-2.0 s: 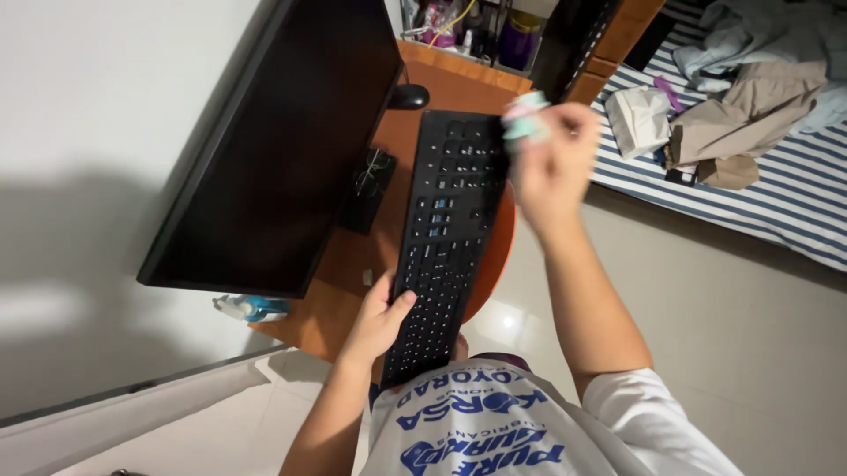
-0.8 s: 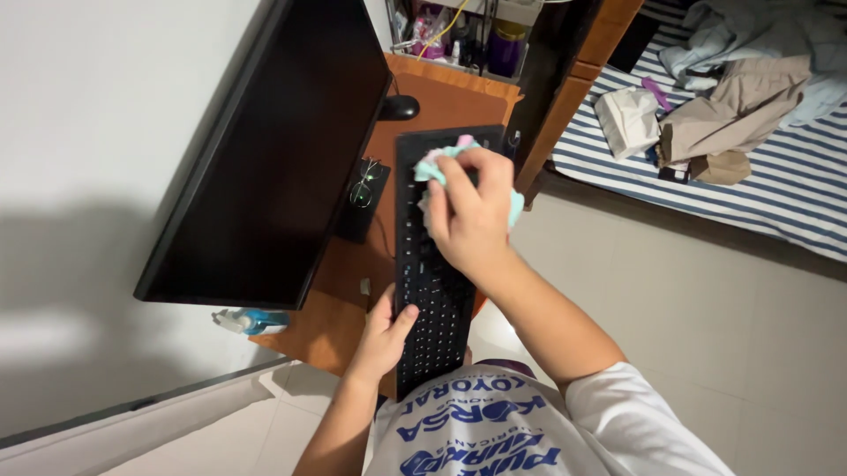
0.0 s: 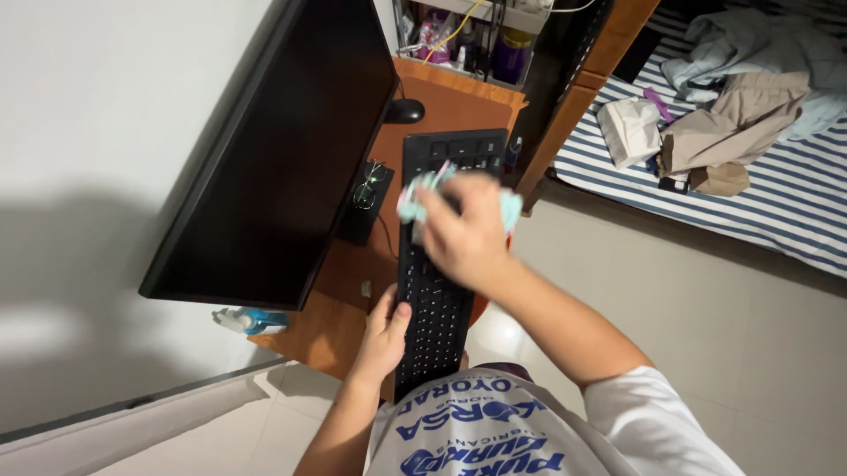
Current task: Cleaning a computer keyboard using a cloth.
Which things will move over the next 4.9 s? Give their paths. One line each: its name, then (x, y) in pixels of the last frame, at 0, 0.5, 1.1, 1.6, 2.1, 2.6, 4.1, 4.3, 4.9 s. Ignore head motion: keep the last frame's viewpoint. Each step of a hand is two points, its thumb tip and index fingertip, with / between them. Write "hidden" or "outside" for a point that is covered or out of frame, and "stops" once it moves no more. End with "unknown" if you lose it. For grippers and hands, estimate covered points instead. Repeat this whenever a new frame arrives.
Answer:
black computer keyboard: (442, 262) (446, 260) (444, 260) (424, 259) (423, 258) (420, 256) (423, 252) (435, 254) (421, 250)
mint green and pink cloth: (450, 201) (453, 212) (490, 208) (499, 204) (491, 204) (475, 229) (436, 262) (442, 234) (444, 266)
left hand: (408, 303)/(411, 283) (411, 304)/(416, 287) (406, 311)/(413, 291) (388, 304)/(392, 284) (385, 307)/(387, 285) (388, 308)/(392, 285) (396, 299)/(398, 277) (407, 300)/(411, 279) (392, 296)/(395, 275)
right hand: (428, 220)/(419, 191) (429, 222)/(427, 188) (475, 205)/(476, 180) (506, 181)/(513, 163) (475, 191)/(476, 167) (457, 221)/(456, 198) (404, 292)/(388, 263) (414, 242)/(406, 217) (431, 282)/(414, 259)

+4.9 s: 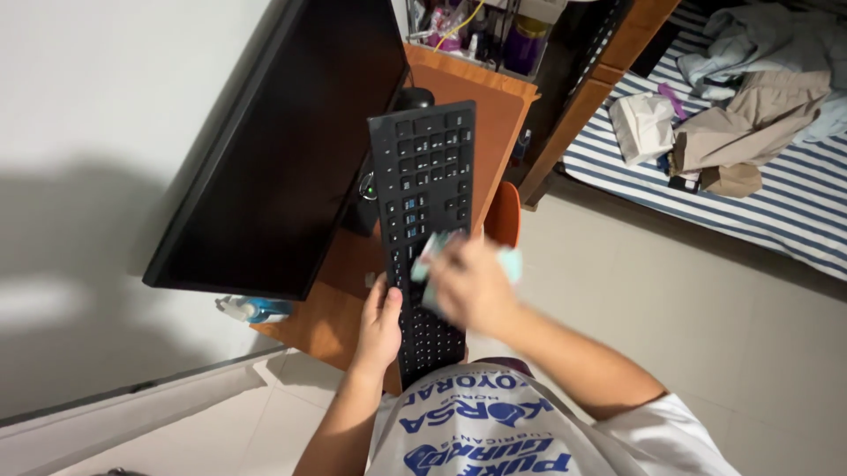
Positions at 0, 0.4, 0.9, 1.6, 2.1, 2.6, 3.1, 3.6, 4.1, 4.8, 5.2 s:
black computer keyboard: (427, 245) (422, 239) (429, 236) (417, 221) (424, 219) (423, 217) (423, 216) (429, 216) (437, 223) (445, 225) (456, 234)
mint green and pink cloth: (453, 262) (467, 246) (498, 212) (472, 234) (467, 219) (466, 242) (440, 236) (443, 221) (450, 223) (463, 200) (468, 194)
left hand: (396, 290)/(399, 269) (388, 289)/(397, 269) (393, 285)/(400, 265) (380, 264)/(393, 243) (387, 264)/(402, 245) (386, 263)/(399, 245) (387, 262)/(400, 244) (395, 265)/(405, 245) (405, 273)/(409, 253) (415, 281)/(421, 263) (425, 287)/(427, 268)
right hand: (439, 278)/(423, 254) (450, 251)/(435, 230) (474, 204)/(468, 183) (464, 246)/(452, 215) (449, 244)/(441, 207) (442, 261)/(434, 230) (424, 260)/(412, 230) (427, 248)/(415, 219) (432, 240)/(422, 213) (449, 209)/(437, 184) (452, 220)/(443, 190)

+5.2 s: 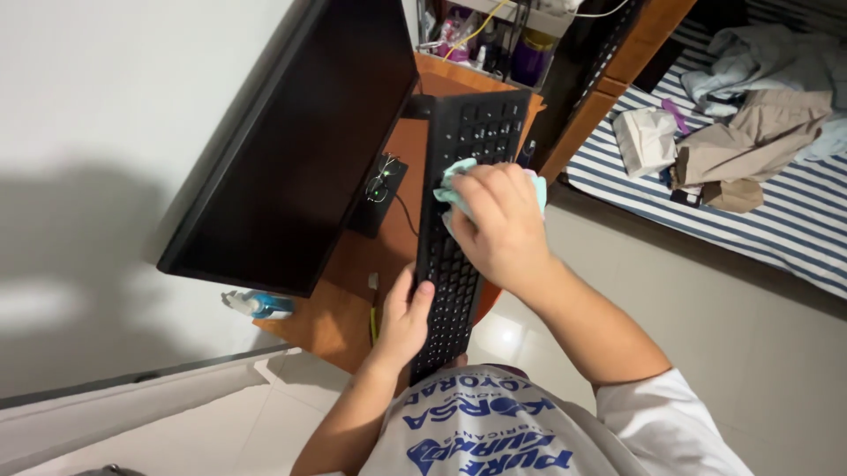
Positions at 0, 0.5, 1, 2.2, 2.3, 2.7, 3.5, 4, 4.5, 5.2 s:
black computer keyboard: (462, 231) (449, 228) (451, 233) (445, 225) (444, 225) (445, 228) (437, 226) (434, 227) (427, 223) (439, 218)
mint green and pink cloth: (476, 188) (476, 232) (477, 190) (472, 217) (455, 222) (450, 227) (444, 235) (486, 208) (479, 219) (449, 229)
left hand: (430, 282)/(432, 264) (421, 279)/(424, 259) (428, 279)/(427, 259) (419, 283)/(421, 260) (420, 282)/(418, 259) (422, 283)/(422, 262) (416, 283)/(415, 265) (401, 288)/(411, 267) (390, 278)/(402, 256) (407, 273)/(412, 253)
right hand: (460, 213)/(453, 182) (446, 257)/(433, 229) (441, 222)/(430, 192) (465, 210)/(462, 191) (454, 214)/(452, 196) (448, 214)/(453, 201) (425, 243)/(429, 229) (488, 190)/(494, 180) (471, 218)/(470, 203) (429, 244)/(426, 223)

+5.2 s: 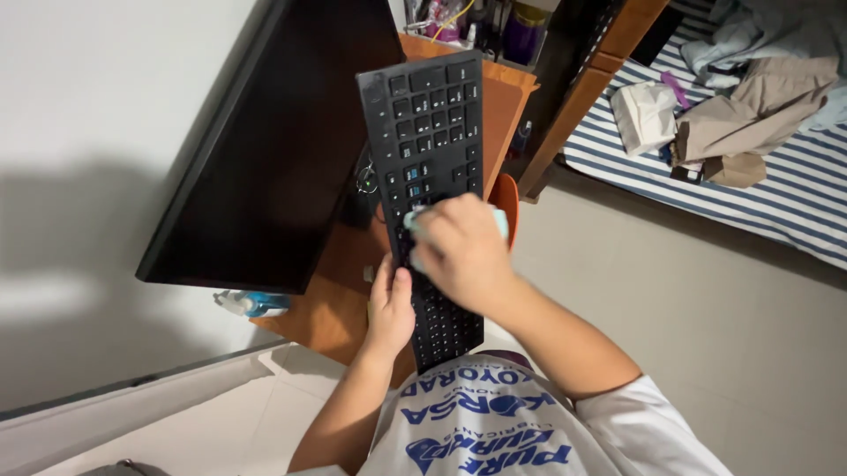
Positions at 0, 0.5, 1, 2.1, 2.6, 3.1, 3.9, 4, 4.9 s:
mint green and pink cloth: (445, 227) (429, 245) (422, 253) (445, 228) (437, 227) (440, 233) (444, 215) (446, 204) (464, 218)
right hand: (424, 243)/(421, 222) (414, 250)/(411, 233) (416, 247)/(419, 235) (428, 254)/(413, 230) (417, 258)/(406, 233) (424, 261)/(411, 240) (432, 242)/(418, 212) (428, 234)/(415, 206) (445, 248)/(430, 218)

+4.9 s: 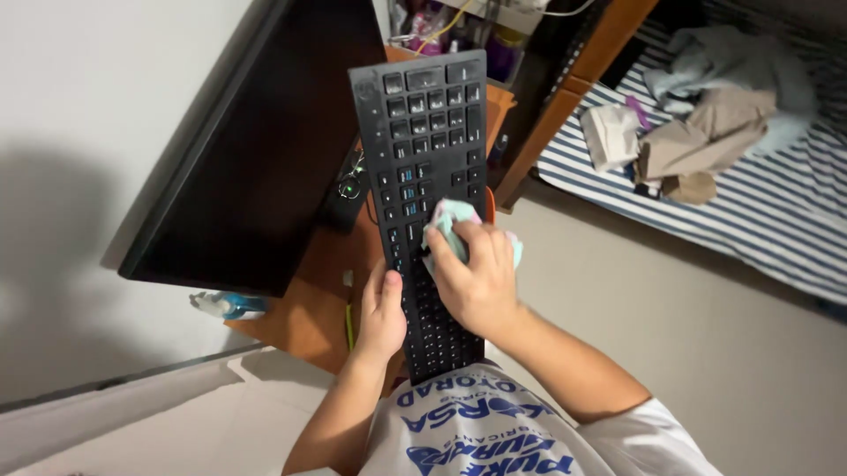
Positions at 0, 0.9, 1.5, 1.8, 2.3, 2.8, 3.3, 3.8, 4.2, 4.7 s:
black computer keyboard: (433, 218) (424, 219) (429, 215) (422, 211) (423, 215) (422, 214) (417, 215) (415, 211) stops
mint green and pink cloth: (462, 229) (464, 228) (480, 227) (478, 225) (478, 215) (483, 231) (476, 234) (484, 217) (482, 236) (479, 234)
left hand: (394, 272)/(407, 252) (393, 282)/(405, 259) (388, 276)/(399, 255) (382, 276)/(402, 249) (384, 281)/(403, 255) (381, 281)/(401, 250) (375, 280)/(397, 249) stops
right hand: (442, 258)/(430, 229) (451, 257)/(439, 233) (462, 254)/(455, 229) (462, 258)/(452, 235) (463, 251)/(449, 222) (473, 262)/(458, 227) (479, 256)/(465, 226) (485, 235)/(474, 202) (475, 261)/(462, 231) (470, 260)/(456, 230)

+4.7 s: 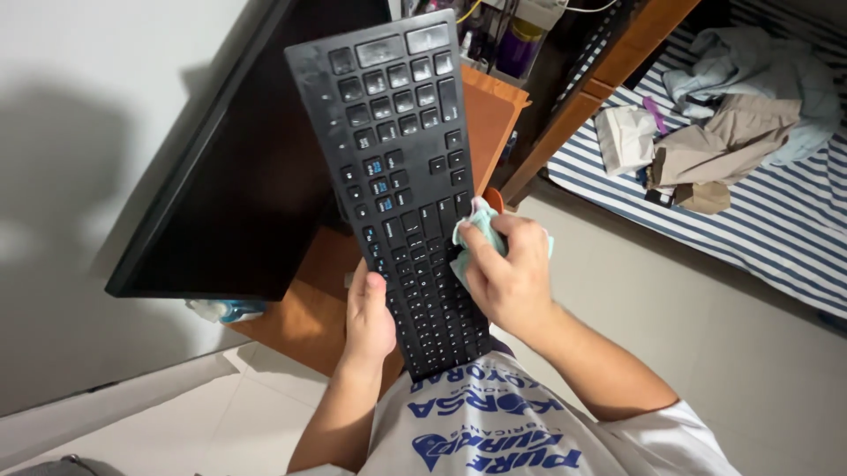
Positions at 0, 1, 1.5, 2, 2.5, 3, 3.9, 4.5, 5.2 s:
mint green and pink cloth: (484, 234) (466, 231) (454, 242) (438, 264) (421, 279) (415, 284) (416, 287) (413, 289) (436, 268)
left hand: (372, 277)/(395, 242) (382, 270)/(401, 236) (391, 273)/(403, 249) (394, 275)/(404, 252) (381, 278)/(403, 251) (376, 279)/(409, 253) (363, 274)/(396, 240) (365, 278)/(392, 237) (374, 268)/(396, 232)
right hand: (474, 260)/(461, 228) (448, 262)/(438, 236) (442, 259)/(447, 234) (431, 282)/(427, 248) (418, 305)/(409, 273) (410, 305)/(403, 272) (418, 306)/(406, 278) (417, 299)/(406, 273) (437, 279)/(428, 252)

